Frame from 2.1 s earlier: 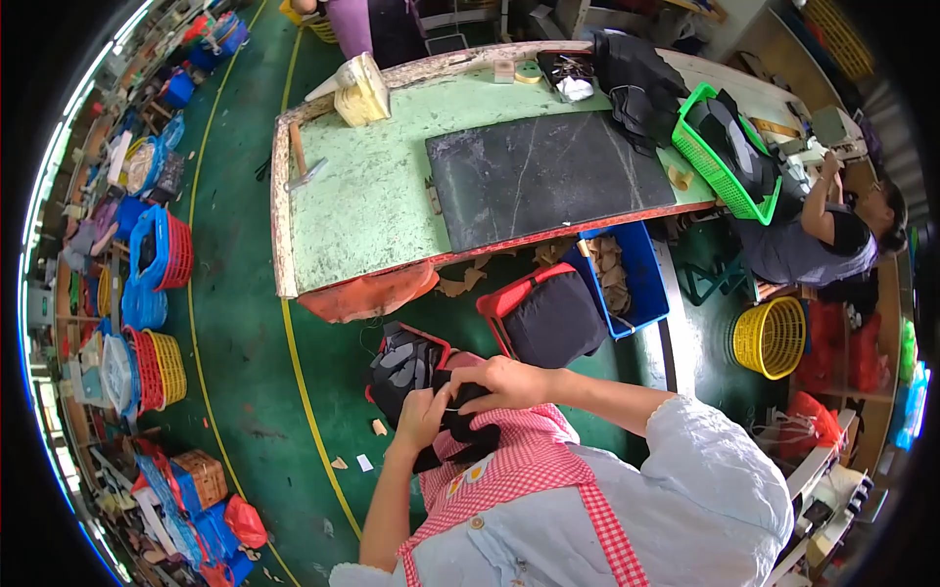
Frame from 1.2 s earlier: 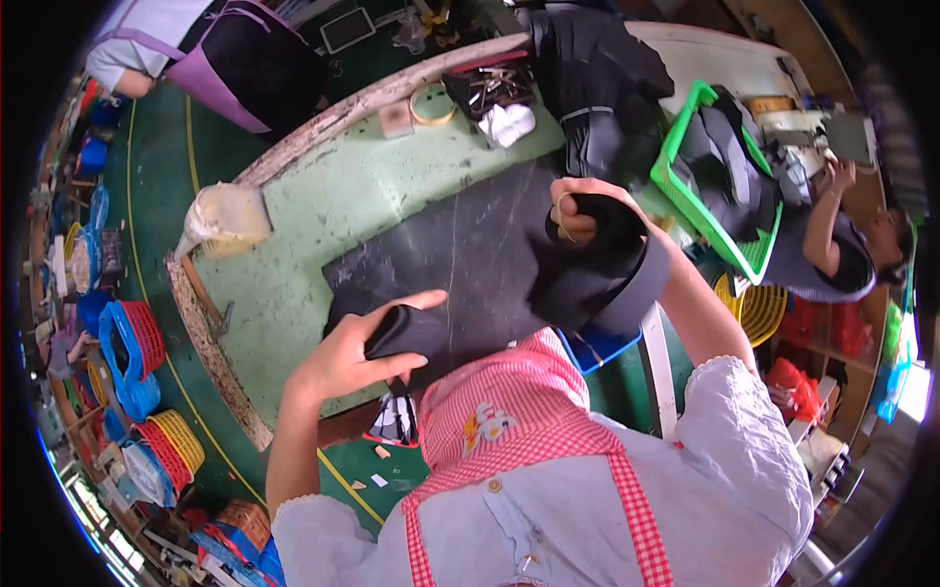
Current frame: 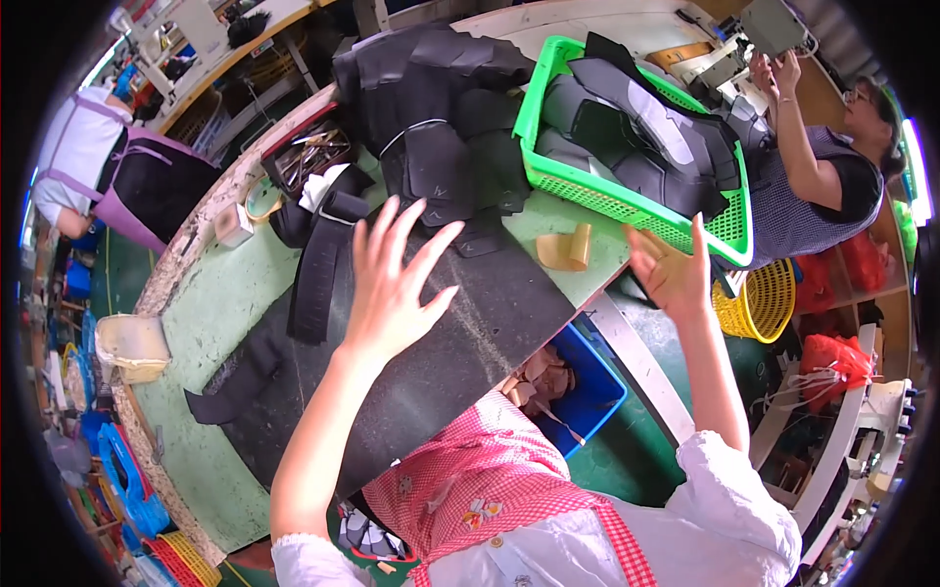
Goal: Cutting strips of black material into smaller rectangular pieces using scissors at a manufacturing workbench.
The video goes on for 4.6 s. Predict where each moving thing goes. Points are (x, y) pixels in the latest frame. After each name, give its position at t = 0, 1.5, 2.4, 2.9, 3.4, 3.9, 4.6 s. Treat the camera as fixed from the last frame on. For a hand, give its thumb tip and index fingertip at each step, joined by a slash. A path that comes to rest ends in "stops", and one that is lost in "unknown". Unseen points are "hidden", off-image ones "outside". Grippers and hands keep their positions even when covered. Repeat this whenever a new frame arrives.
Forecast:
red-handled scissors: hidden (596, 216) (397, 310) stops
stack of marked black strips: (242, 379) (242, 379) (231, 401) (217, 462) (193, 436) (262, 423) (287, 438)
left hand: (446, 290)/(458, 227) (388, 224)/(383, 170) (263, 379)/(242, 353) (207, 407)/(213, 383) (186, 414)/(163, 392) (293, 412)/(255, 371) (314, 415)/(294, 409)
right hand: (695, 216)/(642, 227) (607, 231)/(613, 223) (327, 400)/(298, 320) (238, 418)/(229, 388) (227, 366)/(233, 347) (336, 342)/(336, 311) (328, 412)/(321, 392)

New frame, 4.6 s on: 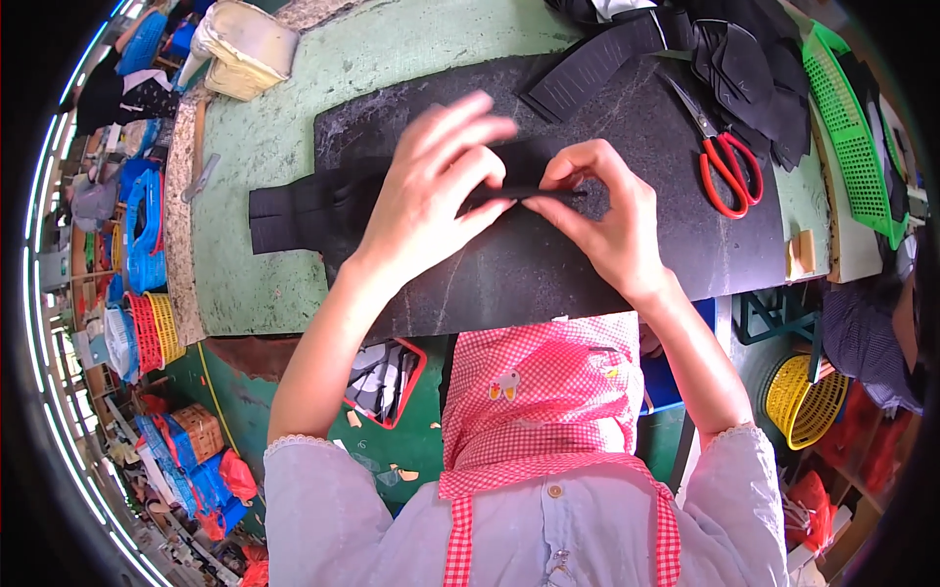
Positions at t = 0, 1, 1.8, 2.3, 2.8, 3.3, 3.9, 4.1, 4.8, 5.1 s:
stack of marked black strips: (507, 191) (494, 215) (461, 258) (475, 350) (501, 382) (511, 339) (512, 329) (513, 332) (515, 348) (521, 363)
loose bunch of long black strips: hidden (318, 209) (421, 173) (359, 143) stops
left hand: (496, 203)/(491, 175) (498, 219)/(505, 193) (437, 191)/(452, 147) (516, 294)/(552, 223) (522, 385)/(551, 364) (525, 342)/(551, 340) (523, 331)/(545, 327) (522, 328)/(545, 325) (525, 341)/(542, 339) (523, 359)/(543, 368)
right hand: (535, 206)/(555, 174) (550, 221)/(564, 196) (580, 279)/(585, 262) (566, 371)/(573, 346) (547, 352)/(544, 328) (572, 313)/(574, 284) (566, 310)/(567, 287) (569, 304)/(571, 287) (561, 335)/(531, 270) (562, 389)/(520, 289)

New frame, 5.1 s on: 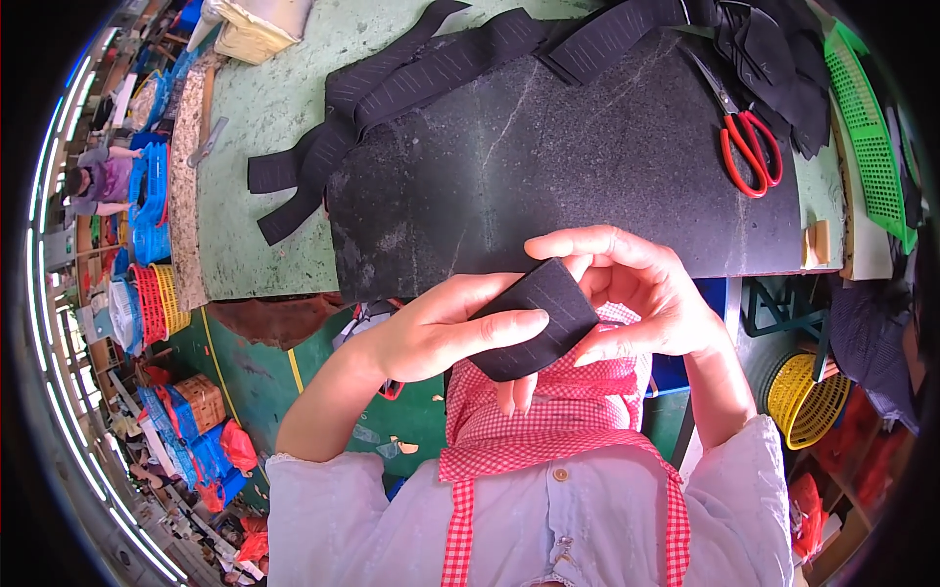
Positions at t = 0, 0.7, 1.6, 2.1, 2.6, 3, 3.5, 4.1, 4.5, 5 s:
red-handled scissors: (736, 123) (736, 123) (737, 130) (635, 189) (636, 314) (616, 306) (615, 295) (626, 261) (621, 233) (662, 222)
stack of marked black strips: (535, 318) (519, 287) (515, 263) (531, 269) (514, 229) (528, 235) (526, 229) (515, 250) (528, 276) (534, 277)
left hand: (536, 316)/(555, 330) (534, 281)/(536, 272) (516, 261)/(510, 287) (545, 269)/(539, 288) (523, 231)/(529, 254) (551, 240)/(547, 263) (550, 228)/(551, 251) (555, 235)/(551, 264) (571, 267)/(558, 286) (577, 268)/(561, 293)
right hand: (576, 353)/(535, 242) (575, 271)/(564, 254) (758, 161)/(760, 125) (588, 264)/(608, 230) (640, 347)/(615, 334) (604, 342)/(612, 339) (602, 333)/(609, 331) (606, 311)/(617, 318) (612, 256)/(606, 288) (593, 287)/(618, 256)

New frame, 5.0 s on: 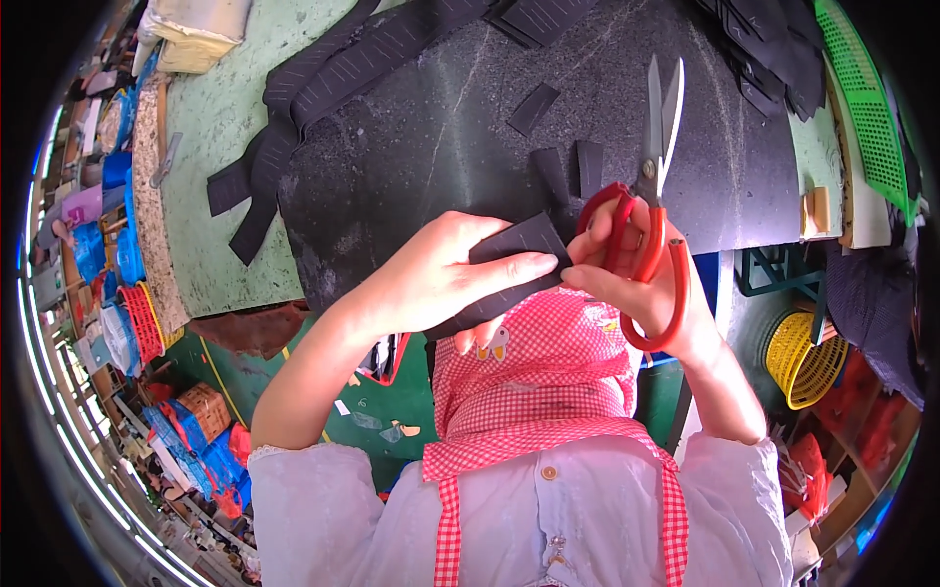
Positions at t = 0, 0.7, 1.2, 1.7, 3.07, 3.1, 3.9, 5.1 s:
red-handled scissors: (646, 205) (617, 296) (597, 315) (587, 314) (640, 199) (641, 200) (603, 296) (636, 222)
stack of marked black strips: (502, 271) (481, 224) (478, 206) (491, 236) (510, 279) (510, 278) (492, 235) (489, 253)
left hand: (549, 260)/(534, 285) (496, 211)/(508, 247) (494, 190)/(514, 229) (505, 232)/(520, 251) (544, 268)/(530, 299) (540, 271)/(527, 303) (522, 221)/(526, 261) (509, 239)/(510, 269)
right hand: (570, 279)/(597, 240) (614, 334)/(599, 325) (576, 365)/(594, 329) (564, 366)/(598, 320) (574, 276)/(602, 242) (575, 276)/(604, 241) (585, 350)/(598, 317) (630, 253)/(616, 267)

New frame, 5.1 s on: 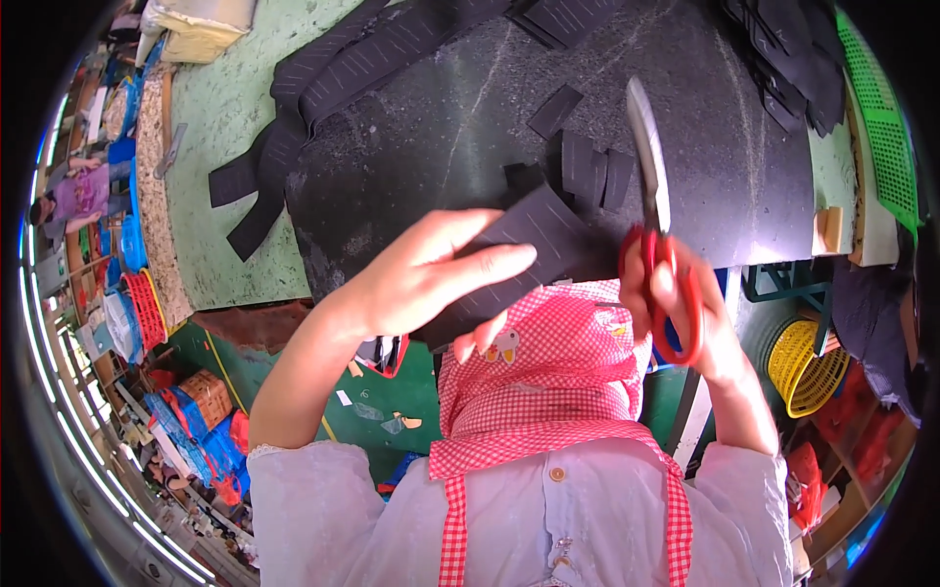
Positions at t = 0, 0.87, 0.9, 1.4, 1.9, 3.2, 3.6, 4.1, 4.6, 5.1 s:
red-handled scissors: (656, 238) (608, 281) (609, 277) (664, 203) (612, 317) (620, 265) (607, 286) (623, 215) (661, 248) (608, 299)
stack of marked black strips: (507, 264) (510, 246) (502, 244) (514, 294) (494, 255) (482, 247) (480, 248) (497, 285) (503, 250) (505, 245)
left hand: (528, 251)/(526, 281) (550, 218)/(556, 258) (552, 215)/(559, 255) (554, 270)/(550, 298) (520, 232)/(523, 272) (522, 215)/(522, 256) (517, 216)/(518, 257) (542, 264)/(536, 292) (515, 231)/(522, 272) (530, 212)/(533, 259)
right hand: (650, 271)/(633, 281) (587, 321)/(597, 325) (590, 313)/(598, 323) (596, 279)/(628, 245) (602, 382)/(607, 340) (606, 311)/(618, 319) (599, 318)/(591, 326) (571, 296)/(598, 270) (667, 284)/(641, 296) (592, 360)/(600, 333)

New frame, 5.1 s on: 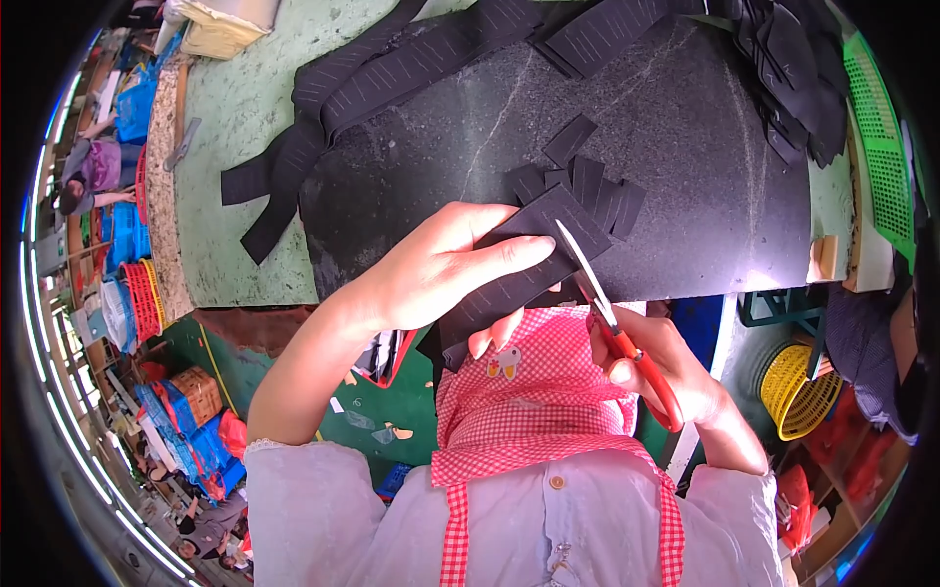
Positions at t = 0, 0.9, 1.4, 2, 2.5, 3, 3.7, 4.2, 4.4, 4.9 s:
red-handled scissors: (609, 323) (640, 254) (650, 271) (619, 324) (616, 294) (658, 239) (615, 310) (627, 278) (661, 222) (620, 337)
stack of marked black strips: (517, 269) (517, 305) (503, 277) (506, 260) (498, 261) (526, 289) (511, 256) (505, 266) (527, 309) (498, 271)
left hand: (543, 240)/(542, 283) (564, 272)/(551, 303) (520, 264)/(522, 304) (536, 243)/(535, 282) (550, 228)/(546, 271) (543, 270)/(530, 312) (537, 223)/(538, 270) (557, 234)/(545, 284) (573, 274)/(561, 315) (526, 252)/(527, 295)
right hand: (593, 379)/(600, 354) (590, 325)/(616, 319) (649, 310)/(633, 318) (601, 375)/(617, 352) (599, 337)/(612, 339) (612, 294)/(626, 288) (595, 357)/(616, 348) (604, 330)/(619, 334) (594, 305)/(626, 266) (610, 386)/(598, 354)

